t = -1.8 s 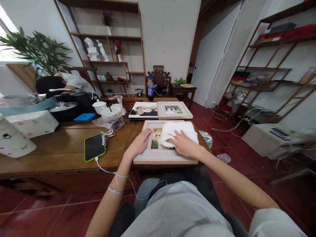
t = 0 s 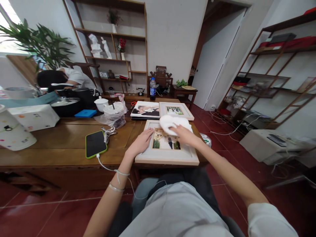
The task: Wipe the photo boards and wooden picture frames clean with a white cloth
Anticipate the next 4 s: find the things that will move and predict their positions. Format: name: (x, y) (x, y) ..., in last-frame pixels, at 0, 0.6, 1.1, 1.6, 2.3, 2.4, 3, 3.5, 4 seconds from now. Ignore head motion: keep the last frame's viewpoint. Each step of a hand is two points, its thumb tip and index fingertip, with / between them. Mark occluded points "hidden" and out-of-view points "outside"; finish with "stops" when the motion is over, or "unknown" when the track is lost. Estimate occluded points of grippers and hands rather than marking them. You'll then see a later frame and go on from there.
fluffy white cloth: (175, 125) (172, 133) (170, 140) (173, 127) (174, 131) (174, 125) (169, 142) (170, 136) (168, 134)
right hand: (179, 136)/(168, 129) (174, 143)/(163, 142) (175, 151)/(161, 148) (172, 137)/(161, 133) (176, 141)/(163, 137) (176, 134)/(165, 130) (169, 153)/(157, 151) (173, 148)/(160, 144) (167, 144)/(156, 141)

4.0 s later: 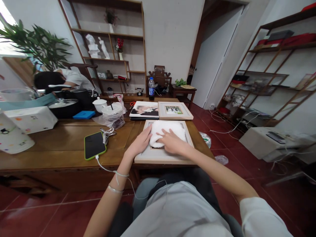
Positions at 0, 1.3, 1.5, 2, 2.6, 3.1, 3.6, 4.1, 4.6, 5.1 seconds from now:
fluffy white cloth: (168, 134) (160, 122) (174, 123) (173, 123) (176, 126) (187, 122) (186, 148) (182, 127) (181, 130) (182, 140)
left hand: (152, 134)/(153, 126) (153, 136)/(156, 133) stops
right hand: (167, 144)/(156, 141) (163, 129)/(157, 129) (178, 130)/(171, 131) (172, 131)/(164, 129) (181, 135)/(173, 136) (187, 127)/(180, 124) (184, 160)/(174, 159) (181, 138)/(172, 130) (179, 140)/(170, 137) (181, 155)/(169, 146)

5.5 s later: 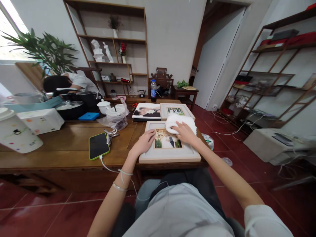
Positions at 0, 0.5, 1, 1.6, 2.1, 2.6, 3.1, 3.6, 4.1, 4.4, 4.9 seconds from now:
fluffy white cloth: (181, 125) (183, 150) (179, 125) (177, 145) (177, 127) (176, 128) (175, 151) (176, 122) (174, 143) (170, 152) (174, 130)
right hand: (179, 134)/(171, 128) (184, 165)/(169, 159) (179, 135)/(170, 128) (181, 158)/(166, 153) (180, 138)/(169, 132) (175, 138)/(166, 136) (177, 165)/(165, 161) (180, 132)/(169, 129) (174, 153)/(164, 152) (172, 164)/(161, 162) (173, 138)/(163, 134)

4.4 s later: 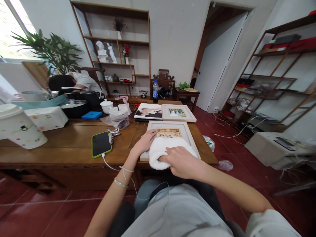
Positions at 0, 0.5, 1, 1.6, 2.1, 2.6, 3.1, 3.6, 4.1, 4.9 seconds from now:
fluffy white cloth: (171, 151) (175, 130) (169, 142) (179, 134) (169, 146) (196, 142) (178, 123) (181, 131) (183, 141) (185, 144)
right hand: (173, 163)/(162, 162) (174, 138)/(165, 134) (167, 154)/(158, 152) (177, 144)/(168, 139) (166, 160)/(157, 156) (200, 152)/(188, 152) (190, 131)/(178, 127) (182, 141)/(174, 140) (183, 153)/(171, 146) (185, 156)/(172, 152)

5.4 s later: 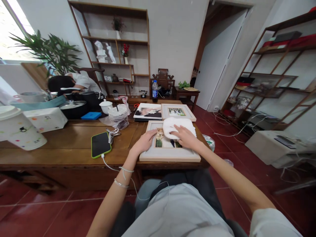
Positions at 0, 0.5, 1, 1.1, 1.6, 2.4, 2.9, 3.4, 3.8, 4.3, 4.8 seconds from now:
fluffy white cloth: (179, 128) (179, 137) (178, 141) (179, 134) (178, 130) (177, 128) (176, 136) (176, 137) (174, 123) (177, 148) (175, 130)
right hand: (180, 139)/(170, 133) (181, 147)/(168, 145) (184, 153)/(168, 150) (185, 145)/(171, 142) (179, 139)/(169, 138) (180, 139)/(167, 134) (179, 146)/(166, 145) (182, 153)/(167, 149) (176, 132)/(165, 128) (182, 159)/(168, 158) (177, 141)/(165, 136)

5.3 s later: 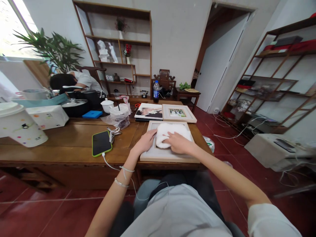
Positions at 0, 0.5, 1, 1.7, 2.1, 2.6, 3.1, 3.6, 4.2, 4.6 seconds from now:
fluffy white cloth: (173, 136) (176, 149) (175, 127) (185, 143) (192, 133) (163, 122) (183, 125) (191, 109) (185, 140) (184, 140)
right hand: (173, 144)/(163, 144) (183, 160)/(167, 158) (177, 138)/(166, 133) (183, 155)/(174, 154) (195, 135)/(186, 133) (164, 129)/(156, 125) (186, 131)/(177, 131) (192, 121)/(183, 116) (185, 147)/(176, 146) (185, 152)/(172, 145)

